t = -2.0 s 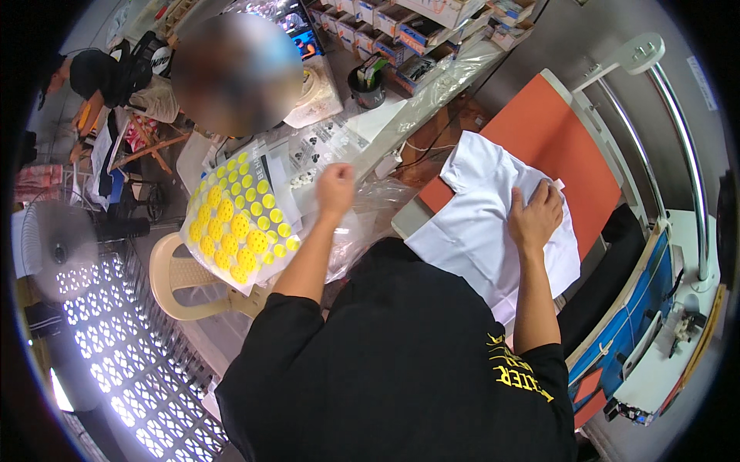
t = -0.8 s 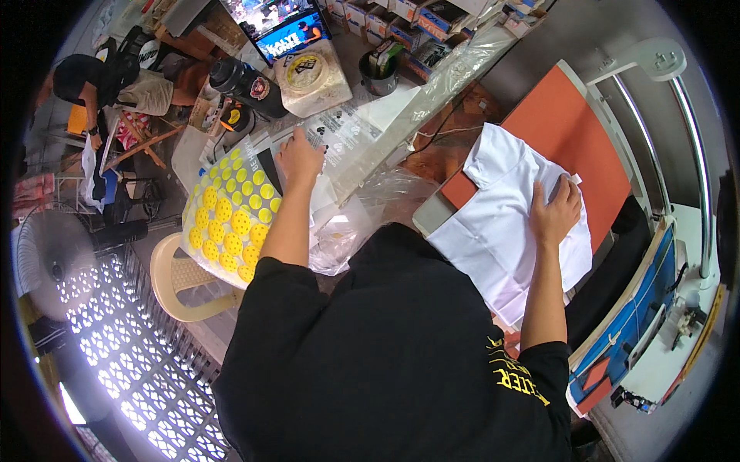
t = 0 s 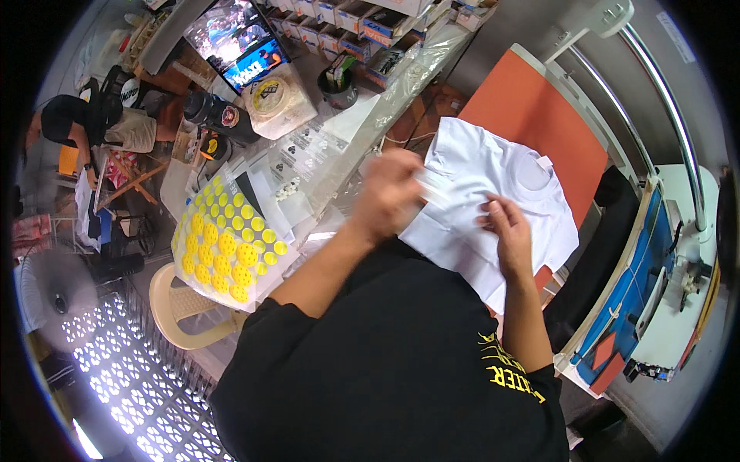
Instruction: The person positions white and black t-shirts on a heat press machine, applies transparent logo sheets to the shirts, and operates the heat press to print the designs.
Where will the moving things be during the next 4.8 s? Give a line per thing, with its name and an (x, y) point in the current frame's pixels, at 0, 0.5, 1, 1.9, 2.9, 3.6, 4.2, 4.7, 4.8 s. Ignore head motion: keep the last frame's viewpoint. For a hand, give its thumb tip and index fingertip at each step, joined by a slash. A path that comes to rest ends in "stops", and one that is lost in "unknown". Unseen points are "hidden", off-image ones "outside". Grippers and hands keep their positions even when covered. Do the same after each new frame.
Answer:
small transparent logo transfer sheet: (430, 188) (537, 236) (557, 240) (566, 233) (559, 249) (561, 250) stops
left hand: (415, 195)/(416, 190) (514, 233)/(514, 227) (536, 240)/(531, 236) (556, 231)/(549, 237) (543, 248)/(538, 248) (547, 249)/(541, 248) (548, 247)/(542, 247) stops
right hand: (490, 206)/(487, 198) (537, 234)/(531, 244) (549, 249)/(554, 225) (559, 246)/(559, 220) (554, 253)/(560, 216) (555, 252)/(559, 223) (552, 252)/(558, 220) (553, 249)/(557, 221) (556, 247)/(561, 220)

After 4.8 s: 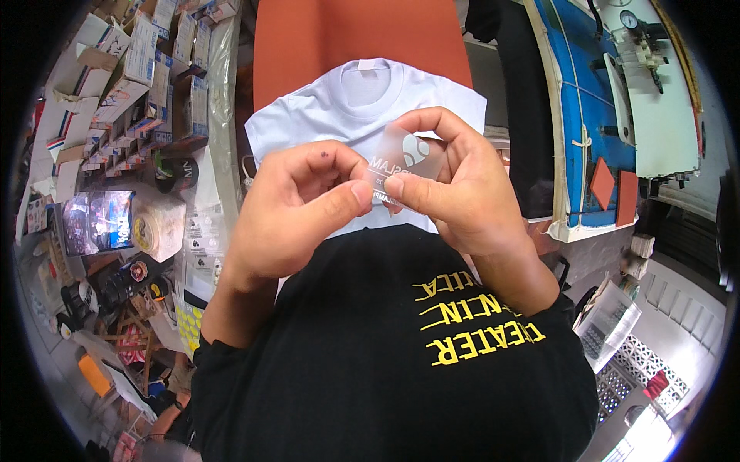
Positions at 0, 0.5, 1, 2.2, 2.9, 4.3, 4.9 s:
small transparent logo transfer sheet: (407, 166) (408, 148) (412, 148) (398, 200) (396, 198) (381, 216) (359, 183)
left hand: (370, 191)/(370, 190) (379, 175)/(377, 171) (384, 175)/(382, 171) (375, 178)/(369, 183) (372, 178)/(369, 176) unknown
right hand: (388, 184)/(387, 133) (399, 169)/(397, 117) (403, 167)/(402, 122) (394, 182)/(382, 134) (390, 177)/(391, 136) (389, 186)/(385, 142) (393, 167)/(396, 129)

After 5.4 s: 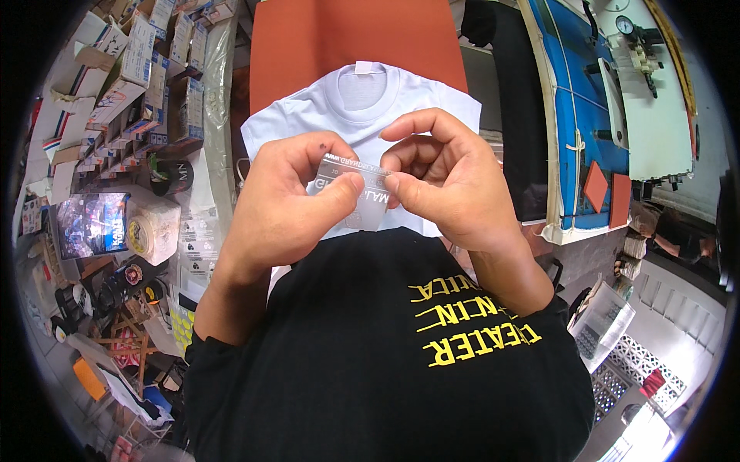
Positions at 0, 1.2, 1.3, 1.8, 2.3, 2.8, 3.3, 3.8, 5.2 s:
small transparent logo transfer sheet: (354, 191) (354, 188) (354, 188) (354, 190) (349, 190) (349, 191) (350, 191) (352, 194) (331, 147)
left hand: (357, 178)/(355, 183) (359, 175)/(355, 183) (358, 175)/(355, 183) (355, 175)/(354, 181) (354, 174)/(356, 179) (357, 178)/(357, 181) (356, 180)/(356, 183) (360, 182)/(363, 186) (331, 127)/(333, 133)
right hand: (387, 182)/(385, 141) (384, 181)/(383, 144) (384, 182)/(383, 146) (383, 186)/(380, 144) (386, 194)/(380, 151) (386, 196)/(380, 158) (386, 195)/(379, 159) (388, 197)/(376, 159) (390, 151)/(388, 143)

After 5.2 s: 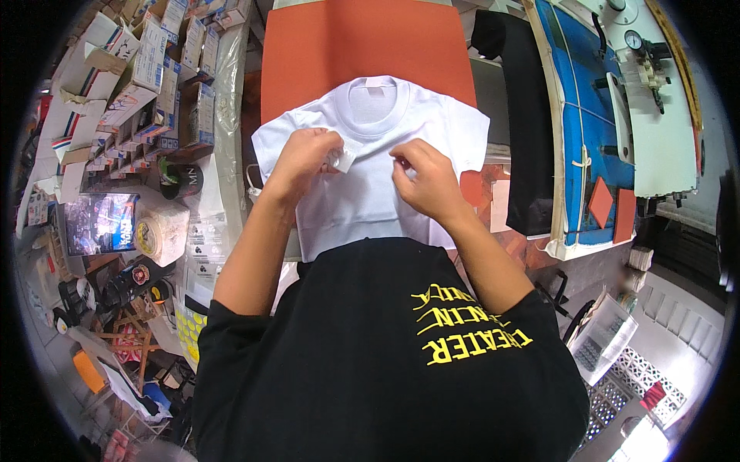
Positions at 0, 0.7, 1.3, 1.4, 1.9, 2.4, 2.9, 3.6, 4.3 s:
small transparent logo transfer sheet: (340, 159) (352, 105) (358, 90) (359, 89) (369, 92) (349, 138) (354, 145) (359, 146) (359, 149)
left hand: (340, 140)/(342, 146) (346, 91)/(342, 111) (317, 127)/(321, 140) (318, 127)/(321, 140) (319, 129)/(322, 141) (331, 121)/(343, 128) (348, 131)/(350, 136) (353, 132)/(354, 139) (355, 137)/(356, 142)
right hand: (398, 165)/(396, 157) (368, 108)/(368, 102) (372, 94)/(374, 95) (373, 94)/(375, 95) (382, 99)/(383, 98) (381, 140)/(374, 134) (376, 139)/(367, 138) stops

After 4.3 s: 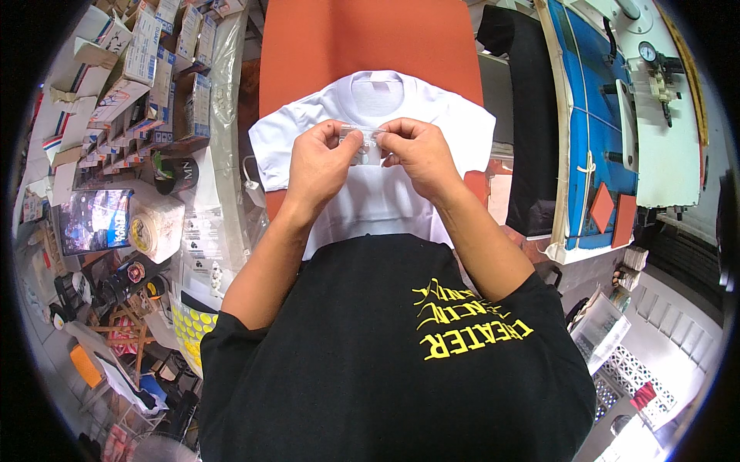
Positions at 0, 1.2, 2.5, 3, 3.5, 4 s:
small transparent logo transfer sheet: (363, 146) (364, 149) (366, 151) (366, 150) (356, 120) (374, 92)
left hand: (359, 134)/(359, 138) (362, 138)/(363, 142) (364, 139)/(363, 144) (363, 140)/(362, 144) (349, 109)/(349, 119) (327, 103)/(332, 117)
right hand: (378, 136)/(375, 139) (378, 142)/(374, 124) (381, 144)/(375, 123) (384, 141)/(378, 121) (374, 139)/(372, 127) (383, 108)/(383, 103)

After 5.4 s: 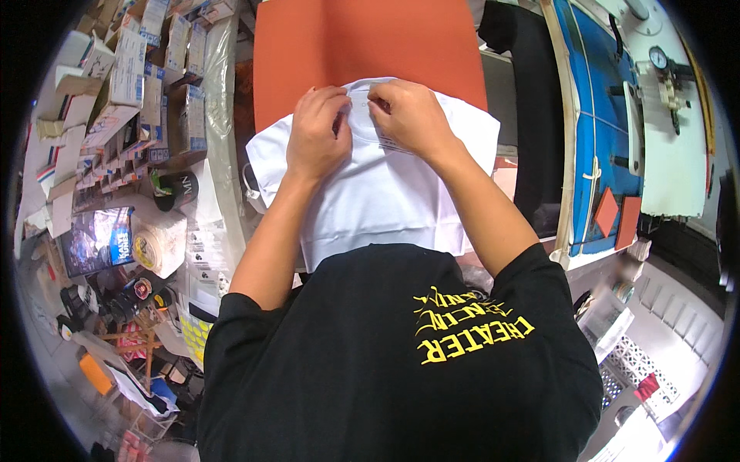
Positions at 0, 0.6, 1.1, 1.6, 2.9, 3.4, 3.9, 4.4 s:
left hand: (342, 117)/(346, 101) (345, 113)/(349, 99) (345, 114)/(349, 98) (345, 114)/(349, 98) (346, 113)/(349, 99) (346, 114)/(350, 98) (347, 115)/(355, 104) (345, 124)/(359, 110)

